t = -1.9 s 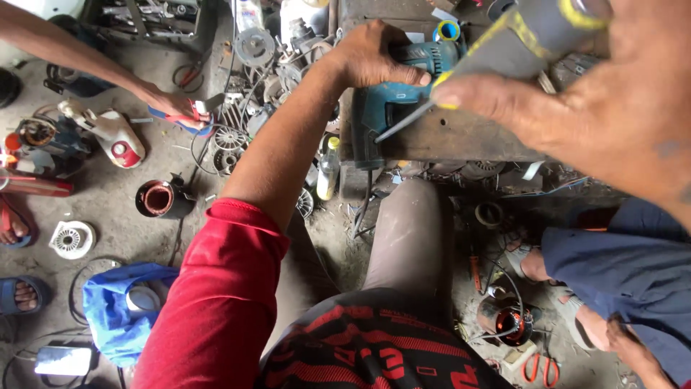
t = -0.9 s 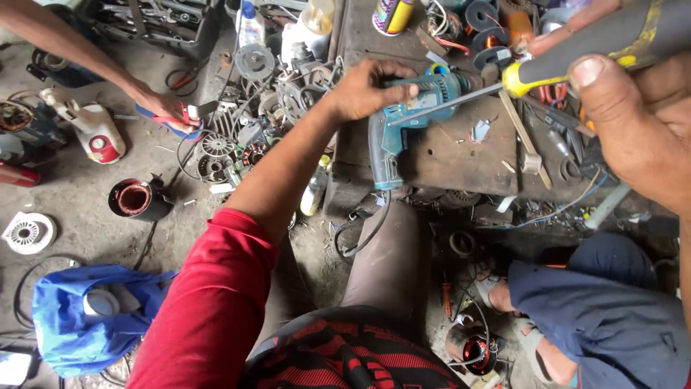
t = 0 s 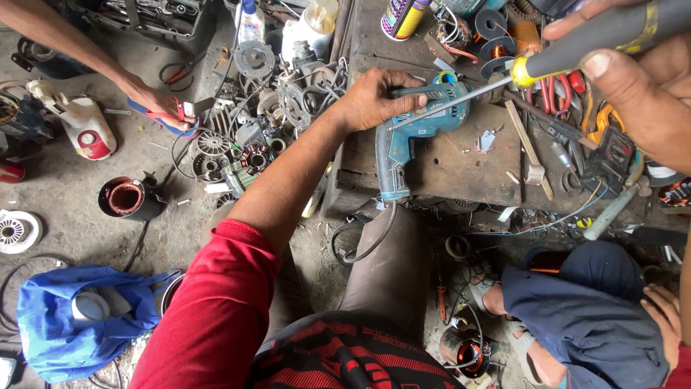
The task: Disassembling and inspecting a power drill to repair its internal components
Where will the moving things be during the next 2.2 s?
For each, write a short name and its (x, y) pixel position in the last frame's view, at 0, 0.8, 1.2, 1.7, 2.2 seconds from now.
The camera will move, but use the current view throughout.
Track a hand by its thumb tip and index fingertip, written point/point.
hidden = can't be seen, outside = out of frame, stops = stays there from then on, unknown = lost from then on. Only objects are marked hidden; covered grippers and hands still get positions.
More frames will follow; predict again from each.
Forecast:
grey and yellow screwdriver: (543, 65) (521, 68) (507, 77) (501, 72) (507, 92)
right hand: (586, 54)/(571, 24) (553, 103)/(567, 37) (525, 32)/(543, 40) (521, 37)/(536, 25) (511, 57)/(520, 59)

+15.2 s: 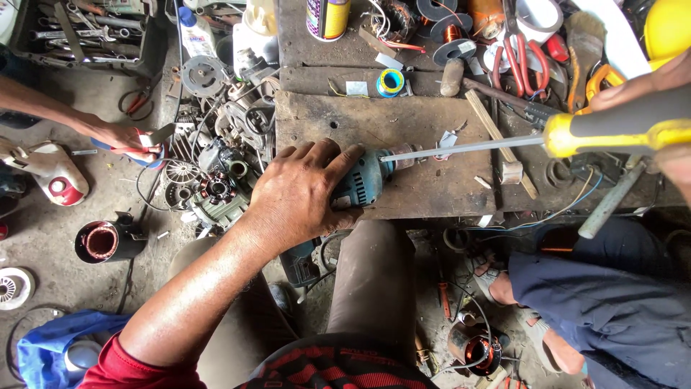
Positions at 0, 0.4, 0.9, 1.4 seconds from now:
teal power drill: (351, 186) (345, 189) (349, 190) (373, 197)
grey and yellow screwdriver: (578, 133) (549, 140) (522, 139) (510, 78)
left hand: (357, 217)/(358, 148) (352, 222)/(353, 150) (360, 224)/(354, 140) (441, 176)/(424, 130)
right hand: (602, 100)/(602, 89) (585, 204)/(635, 122) (542, 160)/(580, 97) (519, 39)/(568, 53)

